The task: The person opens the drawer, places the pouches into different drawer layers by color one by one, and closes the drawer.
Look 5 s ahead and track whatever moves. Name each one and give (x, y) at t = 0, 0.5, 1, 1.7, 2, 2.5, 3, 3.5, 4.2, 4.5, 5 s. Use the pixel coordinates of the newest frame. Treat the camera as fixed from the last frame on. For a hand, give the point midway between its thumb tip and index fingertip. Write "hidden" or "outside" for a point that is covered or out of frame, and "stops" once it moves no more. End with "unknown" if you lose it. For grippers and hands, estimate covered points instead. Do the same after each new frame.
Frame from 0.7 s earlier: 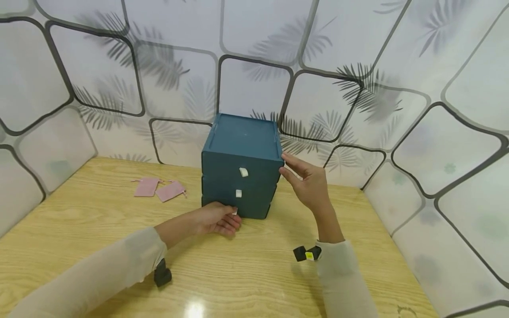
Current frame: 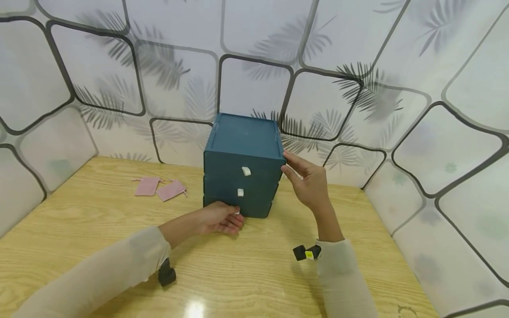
dark blue drawer with white pull tab: (242, 208) (241, 208) (240, 209) (238, 210) (238, 210) (238, 212) (237, 214) (237, 216) (236, 219) stops
left hand: (242, 216) (242, 217) (242, 219) (241, 224) (241, 225) (241, 229) (241, 233) (241, 237) (241, 241) (241, 243) (240, 248)

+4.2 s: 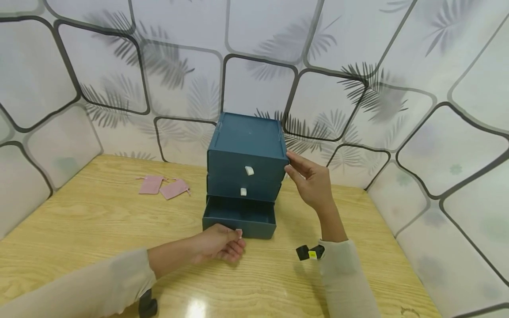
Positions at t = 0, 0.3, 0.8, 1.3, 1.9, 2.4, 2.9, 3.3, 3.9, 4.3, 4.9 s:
dark blue drawer with white pull tab: (239, 218) (239, 219) (239, 222) (240, 223) (239, 226) (239, 229) stops
left hand: (244, 241) (244, 243) (243, 247) (244, 252) (244, 258) (244, 263) (244, 268) (244, 268) (244, 270) (246, 282) (249, 258)

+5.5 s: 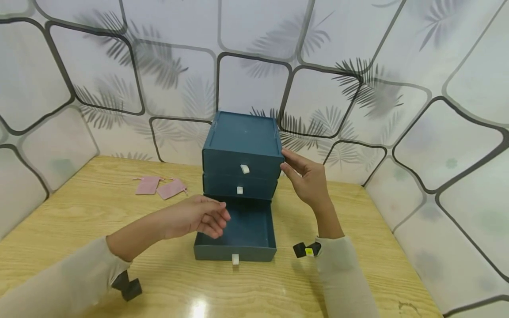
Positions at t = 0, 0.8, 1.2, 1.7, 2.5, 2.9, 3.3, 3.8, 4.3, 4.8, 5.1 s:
pink drawstring pouch: (148, 185) hidden hidden hidden (152, 181) (153, 181) (154, 182) (155, 180) (156, 178) (163, 177) (167, 181)
left hand: (227, 214) (185, 180) (173, 174) (163, 176) (156, 180) (155, 180) (155, 182) (155, 183) (158, 177) (162, 177) (164, 179)

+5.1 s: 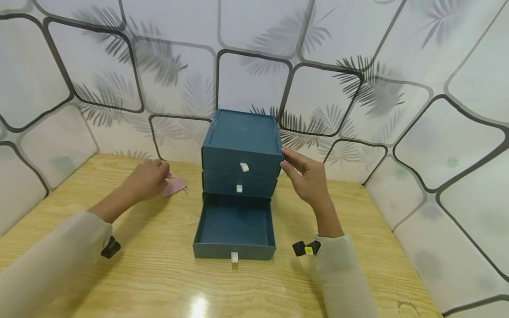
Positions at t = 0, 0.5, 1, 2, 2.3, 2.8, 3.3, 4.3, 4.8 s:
pink drawstring pouch: (167, 179) hidden hidden (203, 210) (208, 211) (220, 214) (233, 215) (250, 220) (254, 223)
left hand: (164, 178) (172, 185) (181, 197) (198, 211) (206, 212) (219, 215) (230, 215) (247, 221) (250, 224)

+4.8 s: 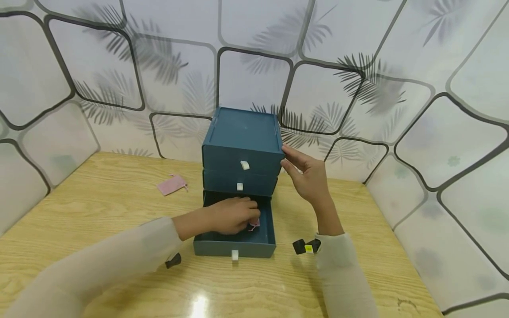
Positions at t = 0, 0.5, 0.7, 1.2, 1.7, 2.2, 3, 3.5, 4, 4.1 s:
left hand: (251, 223) (254, 225) (254, 225) (253, 224) (246, 221) (233, 216) (203, 201) (184, 189) (182, 185) (182, 185)

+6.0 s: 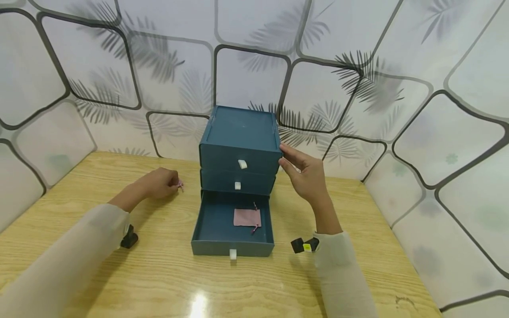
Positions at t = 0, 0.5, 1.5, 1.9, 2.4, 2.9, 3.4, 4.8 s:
pink drawstring pouch: (178, 184) (179, 181) (177, 180) (179, 182) (181, 185) (190, 191) (201, 202) (233, 219)
left hand: (177, 186) (178, 184) (175, 186) (175, 188) (176, 193) (183, 200) (191, 207) (228, 222)

